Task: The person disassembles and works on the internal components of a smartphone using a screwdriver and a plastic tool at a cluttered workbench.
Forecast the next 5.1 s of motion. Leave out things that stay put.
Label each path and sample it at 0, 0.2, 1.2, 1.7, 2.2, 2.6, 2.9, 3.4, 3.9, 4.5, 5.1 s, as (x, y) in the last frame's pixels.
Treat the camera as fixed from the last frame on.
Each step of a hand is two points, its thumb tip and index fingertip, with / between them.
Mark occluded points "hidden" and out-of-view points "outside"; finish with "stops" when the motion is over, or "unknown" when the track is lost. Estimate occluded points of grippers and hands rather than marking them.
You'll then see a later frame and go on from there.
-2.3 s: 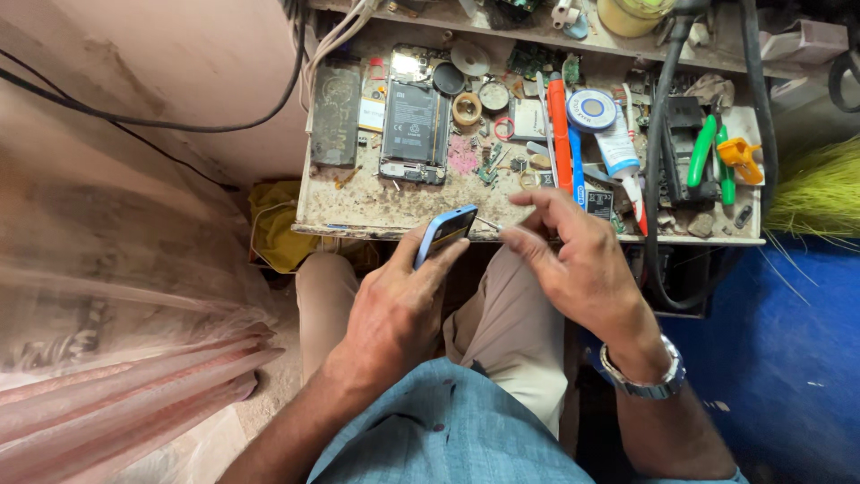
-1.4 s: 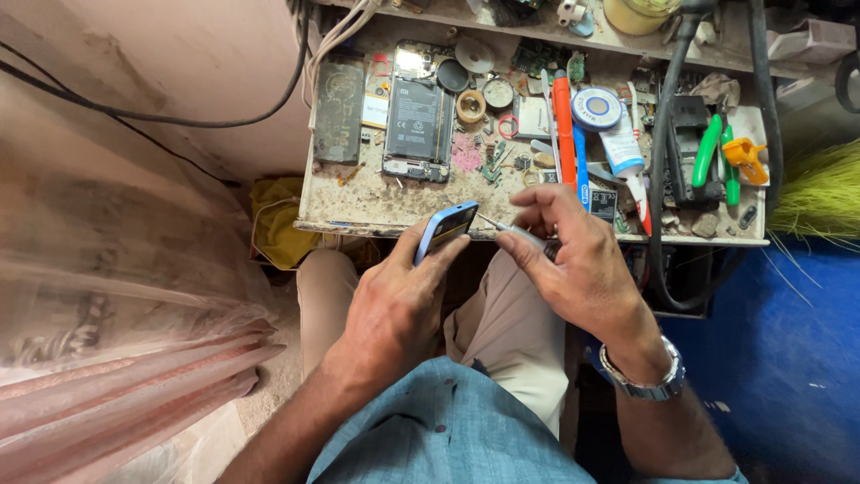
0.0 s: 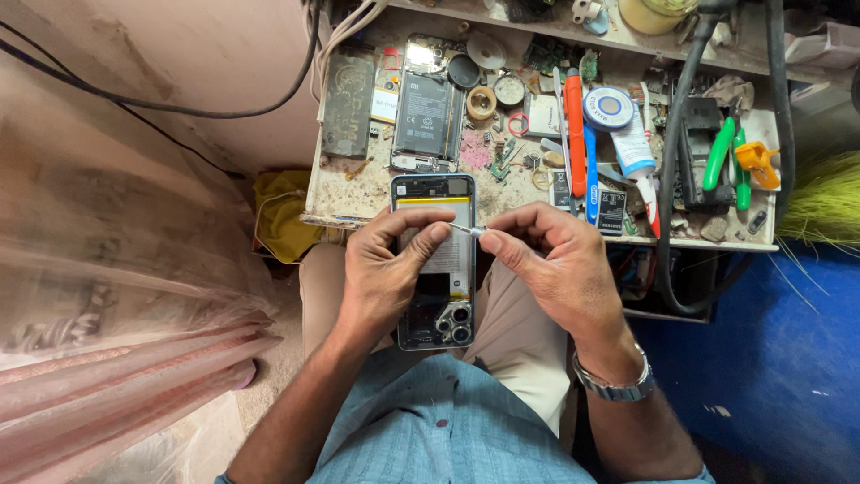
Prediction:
blue-framed smartphone with back removed: (434, 262) (432, 262) (435, 266) (431, 266) (431, 257) (429, 245) (430, 241) (430, 242) (432, 237) (442, 237) (443, 235)
grey precision screwdriver: (497, 238) (495, 238) (502, 243) (523, 226) (516, 229) (504, 227) (508, 229) (499, 230) (507, 236) (507, 236) (516, 239)
left hand: (445, 233)/(449, 216) (437, 229)/(444, 217) (442, 238)/(450, 222) (438, 240)/(447, 220) (435, 259)/(455, 219) (430, 265)/(452, 221) (426, 264)/(451, 219) (432, 262)/(454, 222) (433, 269)/(458, 228) (435, 276)/(466, 235) (433, 278)/(465, 235)
right hand: (490, 244)/(490, 230) (488, 244)/(493, 230) (485, 255)/(493, 233) (503, 230)/(512, 211) (494, 236)/(512, 215) (488, 234)/(503, 206) (486, 236)/(502, 210) (492, 231)/(506, 217) (487, 245)/(501, 214) (500, 239)/(506, 230) (498, 239)/(507, 218)

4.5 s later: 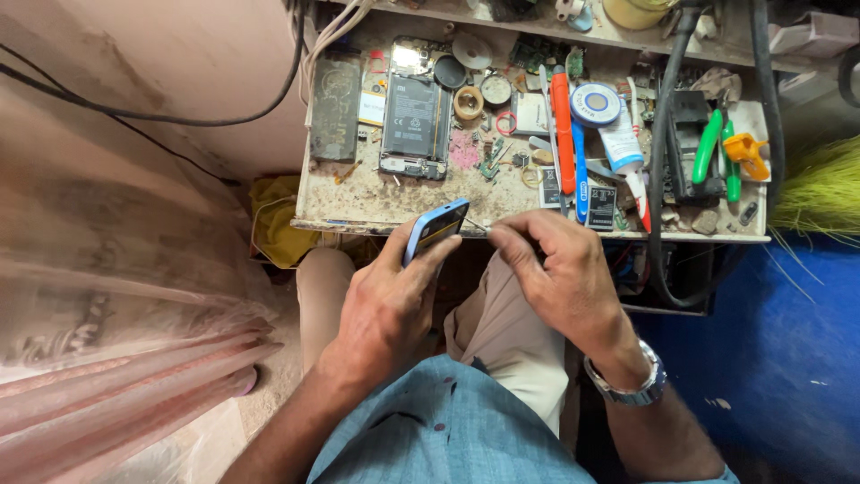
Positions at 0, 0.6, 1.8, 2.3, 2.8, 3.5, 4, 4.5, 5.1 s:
blue-framed smartphone with back removed: (434, 238) (436, 236) (427, 242) (405, 268) (399, 266) (426, 273) stops
grey precision screwdriver: (500, 235) (508, 238) (521, 230) (532, 189) (538, 181) (497, 239) (495, 245) stops
left hand: (429, 277)/(457, 235) (427, 279)/(457, 235) (424, 271)/(448, 232) (410, 267)/(427, 232) (407, 260)/(423, 230) (440, 243)/(443, 227) (433, 238)/(443, 228) stops
right hand: (493, 239)/(499, 229) (490, 238)/(499, 217) (498, 235)/(505, 208) (511, 193)/(525, 175) (518, 184)/(530, 166) (473, 253)/(482, 226) (473, 259)/(480, 231) stops

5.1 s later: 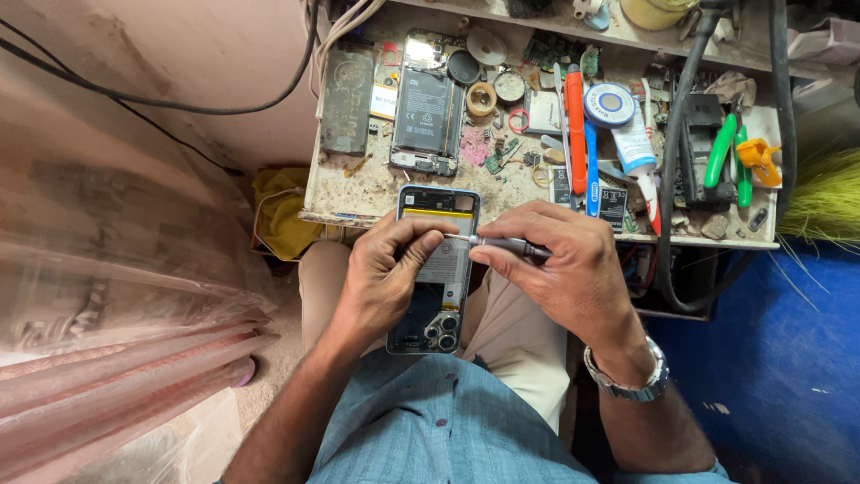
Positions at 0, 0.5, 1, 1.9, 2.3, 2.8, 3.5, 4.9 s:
blue-framed smartphone with back removed: (433, 270) (433, 274) (433, 263) (426, 236) (430, 234) (433, 234) (440, 246) (409, 276)
grey precision screwdriver: (499, 243) (498, 223) (491, 227) (475, 231) (478, 232) (486, 237) (499, 254) (546, 203)
left hand: (439, 238)/(450, 231) (440, 245)/(452, 227) (433, 267)/(455, 230) (412, 279)/(441, 223) (414, 280)/(444, 228) (418, 284)/(447, 227) (426, 292)/(453, 241) (425, 243)/(428, 226)
right hand: (477, 257)/(485, 232) (477, 227)/(486, 206) (472, 226)/(485, 210) (468, 235)/(480, 215) (472, 234)/(484, 217) (472, 245)/(484, 209) (487, 259)/(510, 235) (529, 205)/(543, 189)

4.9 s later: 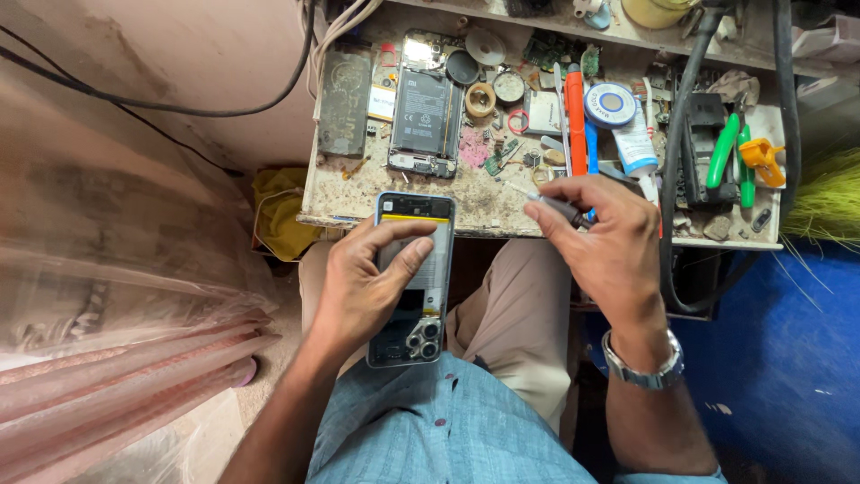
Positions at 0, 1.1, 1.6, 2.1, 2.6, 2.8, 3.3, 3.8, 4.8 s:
blue-framed smartphone with back removed: (410, 278) (433, 277) (432, 277) (431, 280) (432, 275) (432, 269) (430, 244) stops
grey precision screwdriver: (548, 204) (504, 250) (501, 249) (491, 239) (485, 239) (482, 239) (472, 242) (484, 248) (483, 250)
left hand: (426, 245)/(428, 228) (441, 239)/(448, 237) (440, 239)/(449, 234) (440, 259)/(450, 234) (440, 259)/(448, 234) (441, 264)/(448, 232) (431, 275)/(444, 234) stops
right hand: (530, 206)/(545, 190) (485, 262)/(494, 236) (480, 262)/(493, 235) (472, 249)/(483, 225) (466, 248)/(478, 226) (463, 243)/(478, 224) (459, 252)/(478, 218) (466, 253)/(481, 230) (468, 253)/(481, 210)

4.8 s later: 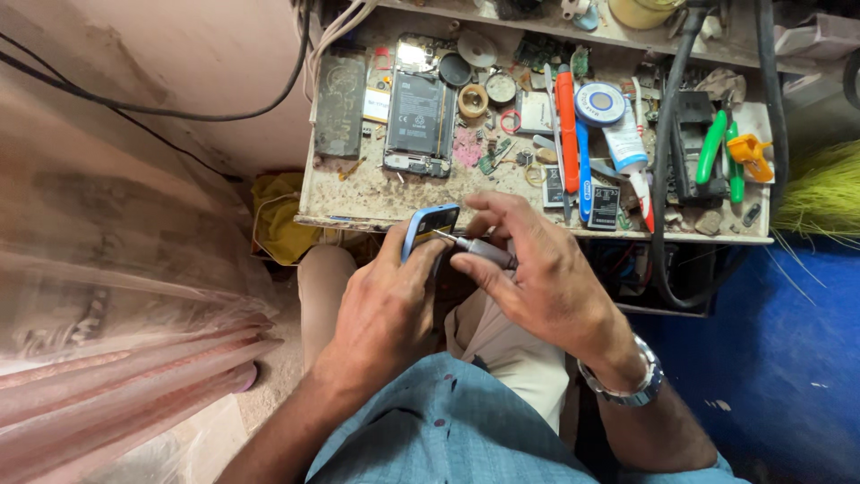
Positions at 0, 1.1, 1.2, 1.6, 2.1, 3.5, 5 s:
blue-framed smartphone with back removed: (429, 241) (431, 239) (431, 238) (433, 242) (422, 312) (389, 215) (420, 245)
grey precision screwdriver: (480, 249) (482, 250) (476, 250) (484, 249) (500, 223) (553, 210) (484, 244)
left hand: (430, 279)/(443, 238) (421, 284)/(444, 240) (418, 286)/(444, 240) (428, 285)/(448, 247) (450, 280)/(430, 174) (386, 206)/(341, 150) (424, 232)/(430, 224)
right hand: (465, 252)/(477, 209) (468, 250)/(477, 214) (471, 248)/(478, 216) (474, 260)/(474, 222) (481, 243)/(469, 237) (538, 213)/(551, 193) (466, 253)/(475, 225)

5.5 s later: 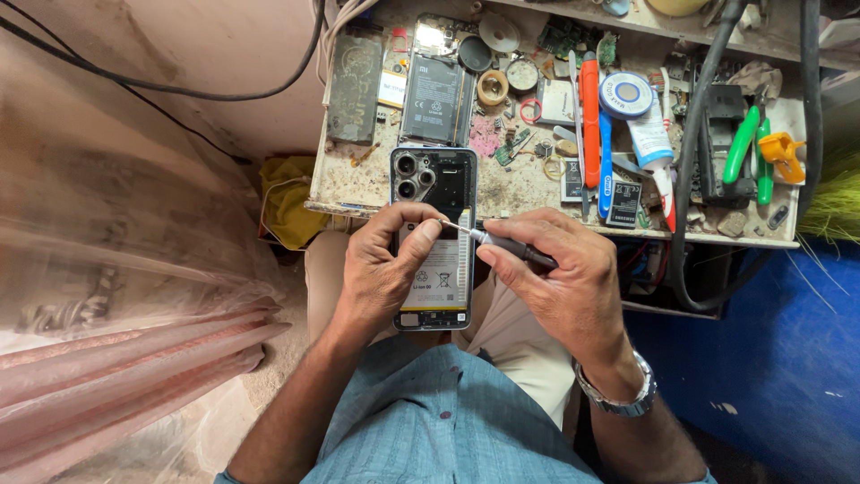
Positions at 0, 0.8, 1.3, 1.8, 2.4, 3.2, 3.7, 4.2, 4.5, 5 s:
grey precision screwdriver: (503, 243) (508, 246) (508, 247) (516, 239) (504, 212) (499, 213) stops
left hand: (436, 228)/(440, 223) (438, 233)/(444, 227) (439, 238)/(447, 230) (443, 242)/(444, 230) (444, 253)/(454, 232) (443, 255)/(454, 228) (445, 259)/(454, 229) (443, 268)/(453, 231) stops
right hand: (484, 253)/(493, 223) (488, 257)/(498, 229) (488, 258)/(499, 230) (496, 248)/(508, 222) (484, 219)/(495, 195) (483, 224)/(494, 198) (482, 220)/(494, 195) (479, 222)/(498, 200) (477, 222)/(491, 199) (480, 227)/(494, 191)

